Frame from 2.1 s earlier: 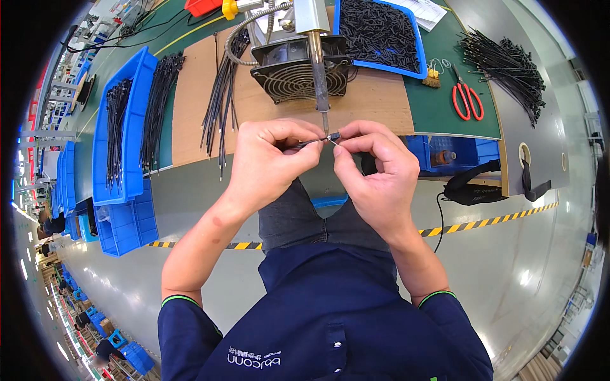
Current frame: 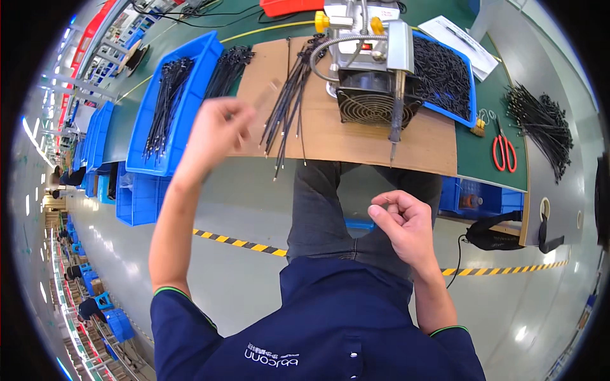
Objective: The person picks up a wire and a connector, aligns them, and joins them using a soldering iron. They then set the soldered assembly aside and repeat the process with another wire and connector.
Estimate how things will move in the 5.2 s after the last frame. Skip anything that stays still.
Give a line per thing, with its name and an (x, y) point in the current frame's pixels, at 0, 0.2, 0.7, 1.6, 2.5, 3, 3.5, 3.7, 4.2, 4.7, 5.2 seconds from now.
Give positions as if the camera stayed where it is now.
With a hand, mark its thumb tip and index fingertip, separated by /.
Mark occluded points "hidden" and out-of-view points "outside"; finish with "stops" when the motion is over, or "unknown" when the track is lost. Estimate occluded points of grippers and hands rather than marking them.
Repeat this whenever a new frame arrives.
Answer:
black cable with connector: hidden hidden hidden (338, 174) (365, 200) (363, 203) (372, 207) (366, 210) (365, 207) (363, 203) (364, 199)
left hand: (251, 115)/(251, 123) (227, 68)/(218, 67) (273, 42)/(269, 47) (324, 179)/(330, 180) (365, 210)/(366, 211) (368, 212)/(369, 208) (371, 216)/(374, 212) (368, 219)/(369, 216) (369, 215)/(368, 213) (369, 209)/(372, 207) (370, 207)/(373, 204)
right hand: (369, 210)/(373, 206) (368, 210)/(371, 208) (390, 206)/(392, 202) (451, 86)/(455, 88) (382, 204)/(378, 195) (376, 205)/(377, 199) (387, 213)/(394, 195) (386, 215)/(390, 204) (383, 216)/(386, 209) (381, 214)/(382, 203) (383, 211)/(386, 200)

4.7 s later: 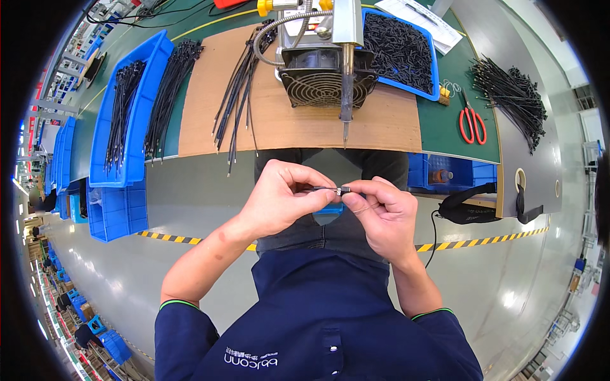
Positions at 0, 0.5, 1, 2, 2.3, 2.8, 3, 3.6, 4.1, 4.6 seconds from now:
black cable with connector: (322, 189) (323, 185) (325, 183) (331, 181) (337, 179) (329, 181) (329, 180) (325, 160) (328, 155) (330, 152)
thin silver solder wire: (363, 207) (364, 205) (364, 203) (366, 201) (369, 199) (368, 202) (368, 201) (367, 161) (348, 166) (349, 161)
left hand: (330, 195)/(333, 192) (329, 193)/(333, 189) (330, 191)/(334, 185) (328, 187)/(331, 185) (334, 184)/(337, 182) (331, 186)/(339, 185) (330, 185)/(338, 184) (324, 166)/(327, 167) (328, 161)/(331, 158) (330, 157)/(332, 154)
right hand: (343, 199)/(343, 187) (346, 195)/(347, 183) (347, 194)/(348, 182) (349, 190)/(352, 179) (352, 190)/(352, 178) (350, 192)/(351, 180) (349, 191)/(351, 180) (375, 174)/(372, 166) (352, 174)/(360, 173) unknown

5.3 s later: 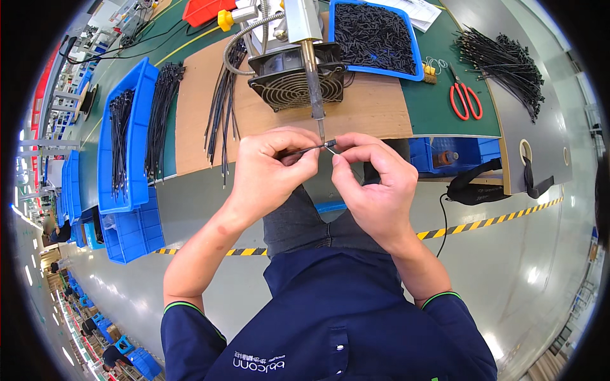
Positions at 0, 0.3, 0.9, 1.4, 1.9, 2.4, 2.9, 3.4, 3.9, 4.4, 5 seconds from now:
black cable with connector: (311, 149) (311, 149) (311, 148) (316, 159) (323, 173) (319, 187) (193, 113) hidden hidden hidden hidden
black cable with connector: hidden hidden hidden hidden hidden hidden hidden hidden (188, 100) (223, 165) (308, 192)
thin silver solder wire: (332, 151) (330, 150) (331, 154) (337, 166) hidden hidden hidden (340, 182) hidden hidden hidden
left hand: (312, 155)/(314, 149) (311, 155)/(315, 149) (309, 155)/(314, 151) (317, 165)/(320, 162) (324, 177)/(330, 175) (308, 196)/(312, 198) (198, 123)/(197, 125) (217, 54)/(214, 56) (181, 33)/(186, 38) (222, 153)/(231, 153) (303, 201)/(302, 203)
right hand: (338, 160)/(344, 159) (336, 158)/(342, 156) (338, 162)/(343, 160) (342, 173)/(349, 171) (346, 178)/(344, 170) (341, 185)/(341, 184) (333, 194)/(337, 182) (340, 197)/(345, 188) (396, 113)/(397, 115) (380, 43)/(382, 47) (339, 197)/(338, 190)

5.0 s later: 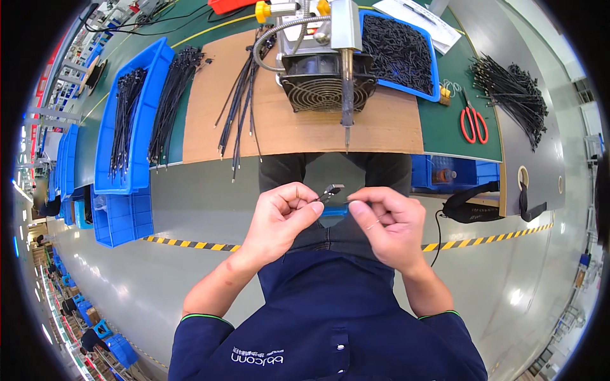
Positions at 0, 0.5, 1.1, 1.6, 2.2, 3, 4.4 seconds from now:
black cable with connector: (322, 197) (329, 207) (329, 211) (330, 208) (328, 199) (329, 175) (334, 155)
thin silver solder wire: hidden hidden (376, 222) (372, 223) (370, 217) (367, 177) (353, 159)
left hand: (317, 205)/(315, 207) (330, 215)/(326, 218) (335, 220)/(338, 210) (335, 215)/(334, 214) (334, 207)/(337, 206) (331, 182)/(335, 180) (334, 161)/(334, 161)
right hand: (354, 205)/(353, 198) (349, 210)/(349, 204) (356, 213)/(360, 196) (353, 215)/(357, 207) (353, 206)/(353, 197) (374, 186)/(373, 177) (357, 166)/(365, 167)

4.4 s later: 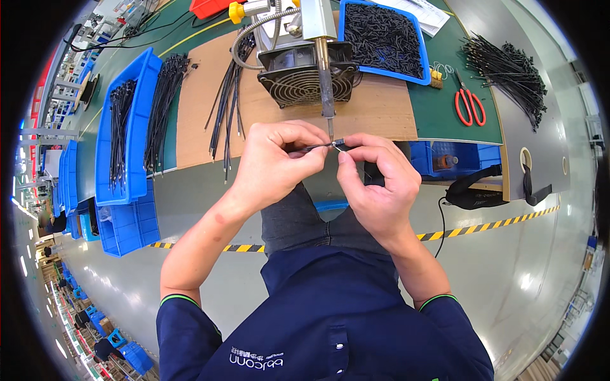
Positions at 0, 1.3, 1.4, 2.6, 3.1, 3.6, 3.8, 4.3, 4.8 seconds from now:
black cable with connector: (319, 147) (320, 150) (320, 153) (318, 179) (162, 106) hidden hidden hidden hidden
black cable with connector: hidden hidden hidden hidden hidden hidden hidden (151, 107) (238, 172)
left hand: (320, 153)/(321, 153) (320, 154)/(321, 154) (321, 157)/(322, 155) (307, 194)/(310, 194) (171, 91)/(167, 90) (238, 46)/(231, 51) (238, 43)/(231, 49) (147, 69)/(155, 69) (234, 159)/(250, 159)
right hand: (344, 157)/(351, 156) (343, 159)/(350, 159) (343, 161)/(351, 161) (338, 185)/(340, 177) (329, 197)/(332, 183) (330, 202)/(333, 187) (335, 199)/(339, 187) (411, 109)/(411, 105) (384, 42)/(387, 40)

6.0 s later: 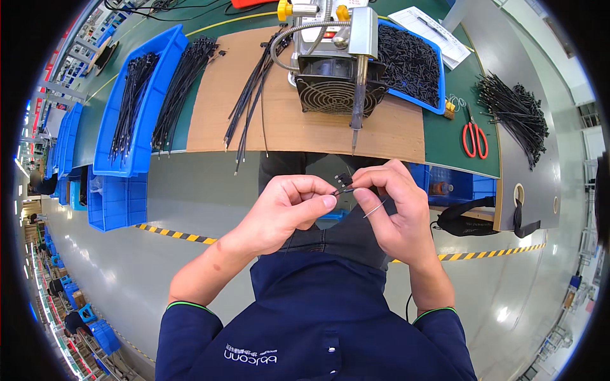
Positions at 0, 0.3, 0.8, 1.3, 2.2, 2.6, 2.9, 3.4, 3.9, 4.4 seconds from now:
thin silver solder wire: (374, 210) (372, 209) (372, 213) (389, 223) (380, 219) (380, 218) (376, 218) (375, 213) (379, 208) (378, 207)
left hand: (329, 200)/(334, 203) (329, 199)/(335, 202) (332, 206)/(336, 192) (338, 222)/(347, 201) (339, 200)/(339, 194) (340, 201)/(338, 197) (343, 199)/(345, 199) (341, 190)/(344, 189) (338, 188)/(342, 188) (341, 197)/(343, 199)
right hand: (356, 194)/(358, 186) (355, 194)/(358, 188) (356, 201)/(360, 192) (371, 212)/(373, 197) (362, 203)/(369, 195) (360, 199)/(368, 193) (356, 196)/(365, 190) (355, 188)/(363, 182) (353, 193)/(364, 181) (352, 203)/(358, 192)

